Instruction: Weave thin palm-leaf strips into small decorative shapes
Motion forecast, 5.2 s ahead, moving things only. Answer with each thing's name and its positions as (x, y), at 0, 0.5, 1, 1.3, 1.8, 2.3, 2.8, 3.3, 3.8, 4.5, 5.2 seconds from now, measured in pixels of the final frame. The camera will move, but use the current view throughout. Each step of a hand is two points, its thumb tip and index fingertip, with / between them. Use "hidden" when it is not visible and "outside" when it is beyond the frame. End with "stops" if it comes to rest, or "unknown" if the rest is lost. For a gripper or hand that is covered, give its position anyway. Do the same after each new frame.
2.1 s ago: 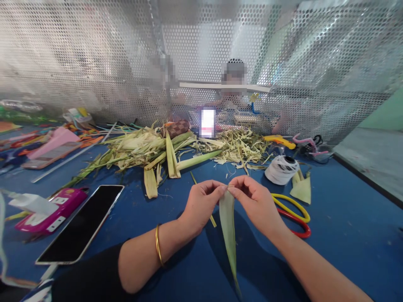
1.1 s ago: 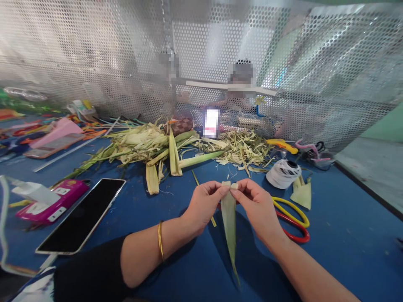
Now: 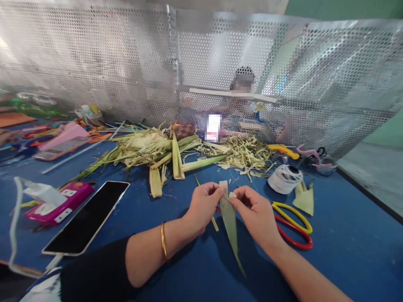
pale green palm leaf: (229, 221) (228, 218) (228, 214) (231, 210) (227, 207) (228, 203) (228, 201) (225, 196) (217, 183) (229, 193) (234, 197)
left hand: (229, 187)/(226, 197) (232, 188)/(227, 197) (229, 188)/(225, 197) (230, 187)/(226, 197) (225, 187)/(222, 195) (230, 192)/(226, 199) (232, 189)/(227, 199) (229, 187)/(224, 198) (222, 179)/(217, 190) (231, 196)/(228, 198) (239, 194)/(238, 194)
right hand: (229, 197)/(233, 203) (227, 196)/(232, 203) (226, 198)/(230, 202) (227, 196)/(233, 205) (226, 198)/(230, 204) (230, 196)/(232, 203) (229, 196)/(231, 203) (226, 198)/(230, 205) (234, 205)/(232, 209) (222, 202)/(227, 206) (228, 201)/(229, 200)

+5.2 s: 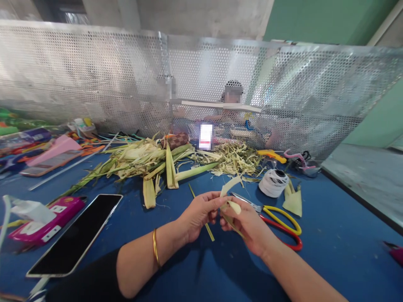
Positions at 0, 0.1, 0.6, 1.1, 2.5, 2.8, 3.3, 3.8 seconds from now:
pale green palm leaf: (225, 203) (225, 204) (221, 205) (214, 201) (213, 190) (215, 194) stops
left hand: (230, 200)/(230, 200) (231, 203)/(230, 200) (227, 201)/(221, 201) (217, 192)/(209, 197) (219, 189)/(224, 192) (222, 192)/(224, 194) (224, 192)/(224, 199) (220, 190)/(220, 195)
right hand: (219, 208)/(221, 206) (220, 207)/(221, 207) (218, 217)/(218, 206) (216, 212)/(222, 219) (225, 201)/(222, 203) (218, 205)/(221, 217) (217, 205)/(214, 215) (211, 220)/(210, 216)

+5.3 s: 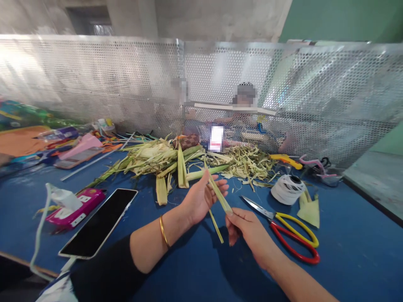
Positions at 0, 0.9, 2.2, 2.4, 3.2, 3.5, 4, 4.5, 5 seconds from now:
pale green palm leaf: (218, 193) (204, 185) (220, 197) (216, 194) (210, 192) stops
thin green leaf rib: (211, 214) (227, 200) hidden hidden hidden hidden hidden hidden hidden
narrow pale leaf strip: hidden hidden hidden hidden (248, 170) (221, 189) (216, 189) stops
left hand: (206, 170)/(217, 177) (208, 180)/(213, 183) (225, 193)/(229, 198) (220, 190)/(221, 195) (214, 187)/(219, 192) (215, 186)/(223, 188) (215, 185)/(220, 188) (214, 182)/(215, 186) (214, 179)/(216, 188)
right hand: (224, 210)/(227, 226) (228, 212)/(233, 223) (218, 215)/(220, 230) (218, 218)/(222, 234) (250, 183)/(248, 189) (222, 201)/(227, 211) (218, 207)/(224, 216) (217, 216)/(225, 218) (216, 220)/(224, 221)

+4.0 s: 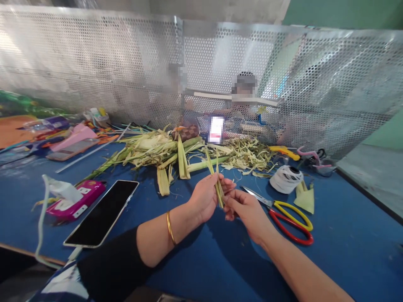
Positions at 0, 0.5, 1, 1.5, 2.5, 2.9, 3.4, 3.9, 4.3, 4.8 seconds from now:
pale green palm leaf: (215, 182) (213, 181) (214, 181) (215, 180) (239, 187) (233, 192) (234, 190) (234, 194) (229, 193) (209, 205)
left hand: (217, 176)/(222, 178) (217, 173)/(218, 176) (217, 170)/(219, 178) (219, 173)/(221, 181) (233, 190)/(231, 202) (232, 188)/(235, 199) (232, 191)/(233, 203) (236, 194)/(238, 205) (232, 196)/(232, 205) (225, 183)/(225, 188)
right hand: (221, 196)/(226, 205) (220, 205)/(227, 207) (218, 208)/(226, 209) (219, 208)/(228, 208) (249, 180)/(248, 184) (234, 187)/(234, 192) (242, 184)/(237, 186) (237, 189)/(238, 194) (236, 190)/(236, 195) (270, 188)/(265, 190)

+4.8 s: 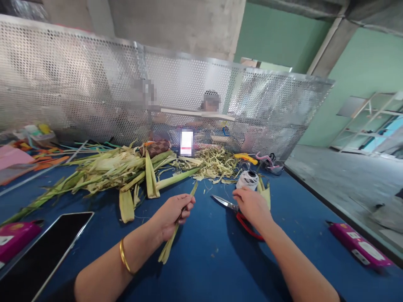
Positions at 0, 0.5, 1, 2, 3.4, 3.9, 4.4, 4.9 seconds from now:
pale green palm leaf: (178, 224) (180, 230) (178, 229) (177, 222) (179, 229) (179, 231) (165, 222) (163, 223)
red and yellow scissors: (242, 216) (242, 216) (242, 216) (242, 216) (250, 223) (237, 218) (239, 232) (239, 233)
white thread spool: (247, 181) (247, 181) (247, 181) (247, 181) (247, 181) (247, 181) (247, 181) (238, 185)
piece of white thread: hidden hidden (213, 215) (199, 202) (200, 209) (198, 211) (191, 219) (186, 221)
left hand: (193, 198)/(193, 203) (196, 201)/(197, 208) (194, 201)/(195, 207) (186, 197)/(190, 200) (193, 203)/(194, 207) (194, 204)/(196, 208) (179, 190)/(180, 192) (177, 193)/(178, 194)
right hand: (235, 194)/(232, 197) (231, 182)/(230, 186) (218, 200)/(218, 205) (202, 204)/(205, 211) (247, 228)/(240, 219) (231, 221)/(228, 218) (243, 237)/(240, 226) (235, 186)/(239, 175)

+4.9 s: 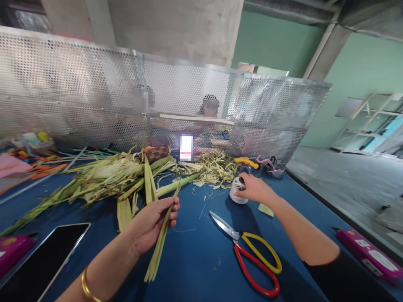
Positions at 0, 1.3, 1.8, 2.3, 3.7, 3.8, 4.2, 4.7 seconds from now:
pale green palm leaf: (162, 233) (160, 231) (161, 230) (166, 233) (191, 230) stops
white thread spool: (239, 190) (255, 189) stops
piece of white thread: (186, 231) (184, 230) (185, 229) (187, 229) (213, 210) (215, 206) (223, 200) (226, 198)
left hand: (177, 201)/(178, 202) (174, 197)/(175, 200) (174, 197)/(175, 200) (182, 203)/(183, 207) (206, 205)/(211, 208) (207, 205)/(211, 209) (211, 208)/(211, 215) (211, 208)/(209, 216)
right hand: (237, 191)/(241, 179) (205, 181)/(199, 179) (200, 187)/(198, 189) (217, 192)/(213, 193) (219, 207)/(219, 212) (222, 204)/(222, 208) (235, 191)/(234, 196) (241, 187)/(239, 191)

